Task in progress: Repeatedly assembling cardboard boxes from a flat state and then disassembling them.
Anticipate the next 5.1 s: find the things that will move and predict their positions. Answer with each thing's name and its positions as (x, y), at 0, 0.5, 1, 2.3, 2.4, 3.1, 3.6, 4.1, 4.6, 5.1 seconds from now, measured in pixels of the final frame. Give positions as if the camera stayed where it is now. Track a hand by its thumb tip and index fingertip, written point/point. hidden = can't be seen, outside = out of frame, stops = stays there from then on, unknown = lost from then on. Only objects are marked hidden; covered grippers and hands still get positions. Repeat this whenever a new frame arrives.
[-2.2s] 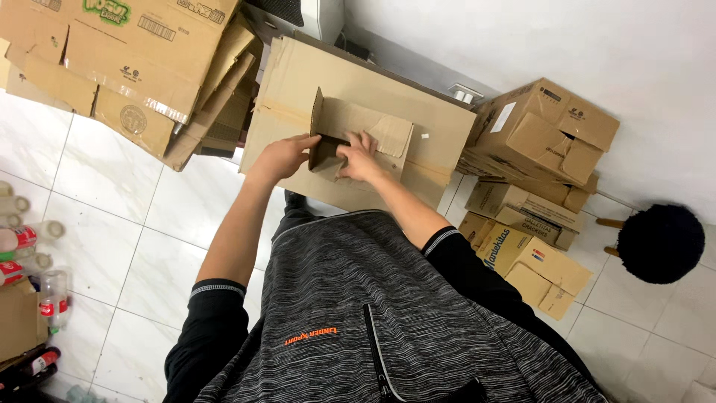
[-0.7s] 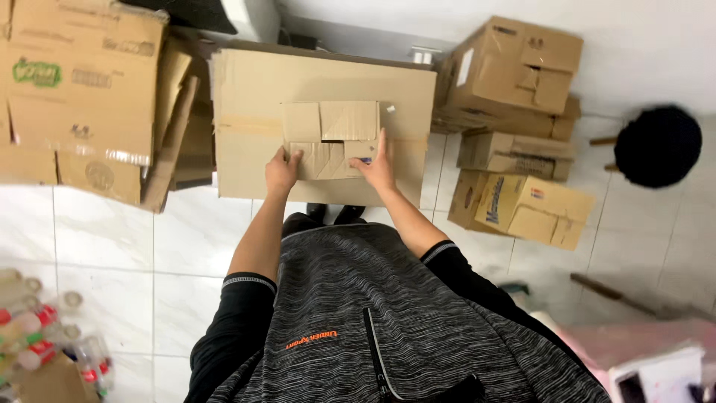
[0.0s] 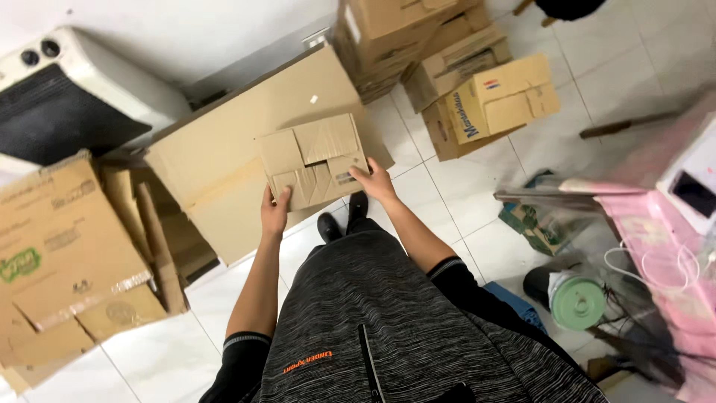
small cardboard box with blue triple print: (314, 160) (382, 115) outside outside stops
brown cardboard box with green logo: (62, 246) (62, 246) (62, 246) (62, 246) (62, 246) (62, 246) (62, 246) (47, 252) (81, 236) (65, 239)
left hand: (288, 184)/(270, 177) (358, 151)/(335, 133) (400, 22)/(376, 19) (362, 167)/(363, 167) (362, 207)/(364, 206) (344, 338)/(356, 328) (247, 376)/(263, 362) (5, 353)/(8, 347) outside outside
right hand: (350, 166)/(368, 157) (427, 139)/(434, 129) (469, 1)/(472, 4) (426, 157)/(429, 161) (417, 174)/(423, 175) (323, 254)/(330, 251) (190, 274)/(207, 274) (87, 248)/(115, 218) (90, 220)/(127, 200) (107, 198)/(149, 183)

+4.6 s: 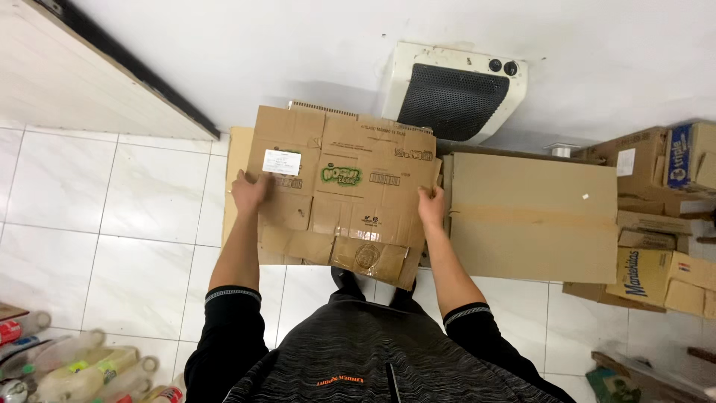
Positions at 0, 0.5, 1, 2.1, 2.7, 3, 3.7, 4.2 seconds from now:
brown cardboard box with green logo: (341, 179) (361, 179) (485, 189) (573, 213) (536, 202) (538, 210) stops
left hand: (268, 175)/(243, 170) (253, 182)/(248, 186) (431, 198)/(417, 177) (589, 195)/(595, 172) (587, 240)/(599, 188) (584, 222)/(591, 195) (549, 233)/(553, 224) (552, 231)/(541, 218)
right hand: (417, 186)/(434, 186) (481, 189)/(483, 191) (587, 226)/(588, 212) (662, 250)/(691, 245) (613, 276)/(616, 245) (622, 238)/(620, 228) (567, 250)/(564, 215) (547, 261)/(540, 225)

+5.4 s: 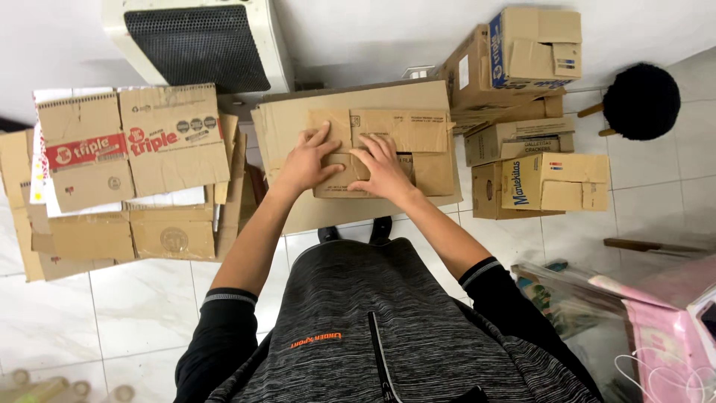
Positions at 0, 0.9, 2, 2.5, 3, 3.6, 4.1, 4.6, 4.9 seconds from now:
brown cardboard box with green logo: (380, 153) (389, 112) (368, 144) (360, 144) (360, 152) (360, 155) (366, 156) (368, 160) (375, 156)
left hand: (341, 170)/(339, 144) (298, 127)/(308, 119) (348, 170)/(341, 146) (345, 162)/(343, 114) (316, 158)/(295, 131) (307, 168)/(306, 143) (326, 183)/(320, 163) (345, 166)/(334, 155) (341, 158)/(346, 139)
right hand: (346, 191)/(350, 149) (496, 155)/(472, 147) (455, 156)/(458, 145) (421, 178)/(433, 146) (410, 146)/(399, 130) (368, 192)/(360, 160) (349, 201)/(336, 177) (355, 201)/(353, 186) (356, 194)/(356, 168)

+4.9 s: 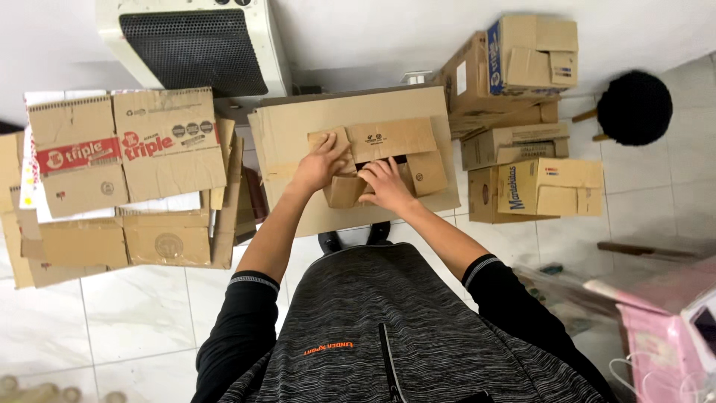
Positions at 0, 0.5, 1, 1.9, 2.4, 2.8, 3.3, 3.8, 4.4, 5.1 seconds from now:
brown cardboard box with green logo: (377, 161) (375, 162) (370, 160) (531, 201) (583, 193) (574, 187) (574, 189) (573, 183) stops
left hand: (344, 163)/(349, 144) (349, 177)/(338, 149) (342, 173)/(314, 170) (513, 210)/(485, 188) (565, 199)/(533, 182) (563, 195)/(533, 185) (553, 198)/(524, 185) (473, 277)/(446, 274) (407, 352)/(396, 352) (256, 339)/(249, 340)
right hand: (358, 199)/(359, 174) (414, 165)/(446, 151) (425, 175)/(448, 166) (602, 210)/(596, 219) (655, 195)/(645, 208) (633, 184)/(624, 196) (621, 193)/(626, 194) (584, 220)/(589, 225) (450, 252)/(460, 255) (291, 222)/(299, 224)

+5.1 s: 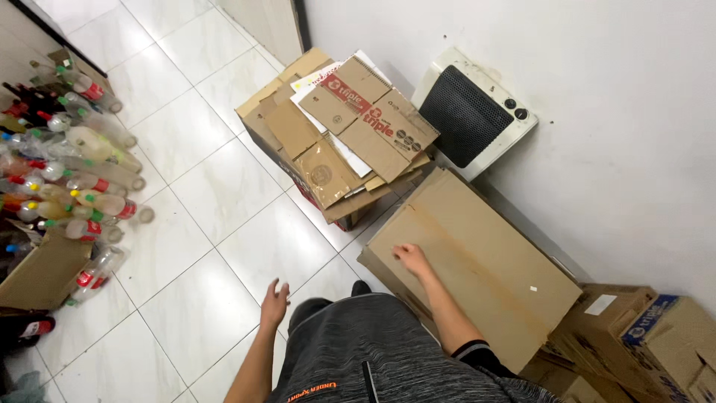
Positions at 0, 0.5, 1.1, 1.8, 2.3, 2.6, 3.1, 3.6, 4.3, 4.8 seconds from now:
small cardboard box with red triple print: (368, 118) (377, 117) (381, 136) (428, 176) (463, 231) (466, 236) (490, 234) (496, 238) (487, 229) (485, 230)
left hand: (287, 282)/(278, 278) (333, 117)/(327, 108) (347, 93)/(335, 89) (363, 102)/(373, 117) (408, 157)/(423, 170) (417, 153)/(417, 159) (475, 168)/(472, 157) (495, 186)/(512, 163) (482, 234)/(507, 218) (458, 217)/(460, 194)
right hand: (392, 248)/(394, 255) (407, 153)/(419, 157) (427, 149)/(440, 166) (488, 235)/(486, 239) (532, 298)/(528, 307) (539, 306)/(538, 311) (540, 294)/(539, 299) (525, 278)/(545, 286) (474, 268)/(486, 258) (524, 227)/(540, 203)

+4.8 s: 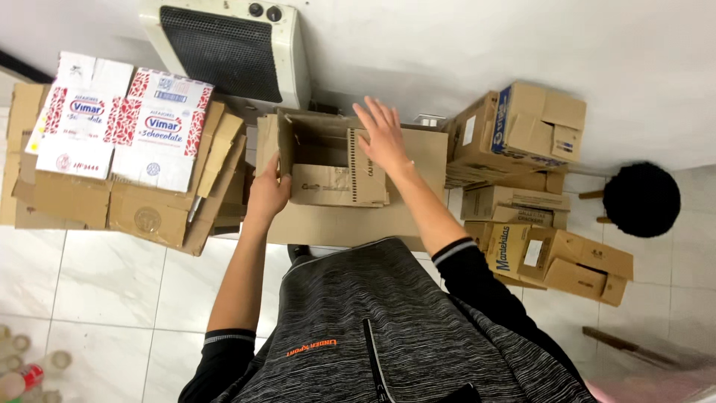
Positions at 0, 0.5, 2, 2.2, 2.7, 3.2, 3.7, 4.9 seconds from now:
small cardboard box with red triple print: (332, 160) (324, 157) (330, 161) (338, 163) (351, 146) (349, 166) (346, 172) (335, 171)
left hand: (291, 178)/(280, 152) (276, 176)/(270, 140) (305, 170)/(279, 138) (309, 172)/(292, 150) (305, 162)/(294, 145) (316, 199)/(324, 167) (325, 182)/(343, 164) (290, 184)/(288, 158)
right hand: (359, 134)/(353, 104) (320, 185)/(325, 160) (347, 164)/(365, 143) (363, 168)/(391, 149) (405, 156)/(410, 156) (371, 189)/(401, 167) (394, 190)/(405, 183) (341, 161)/(338, 150)

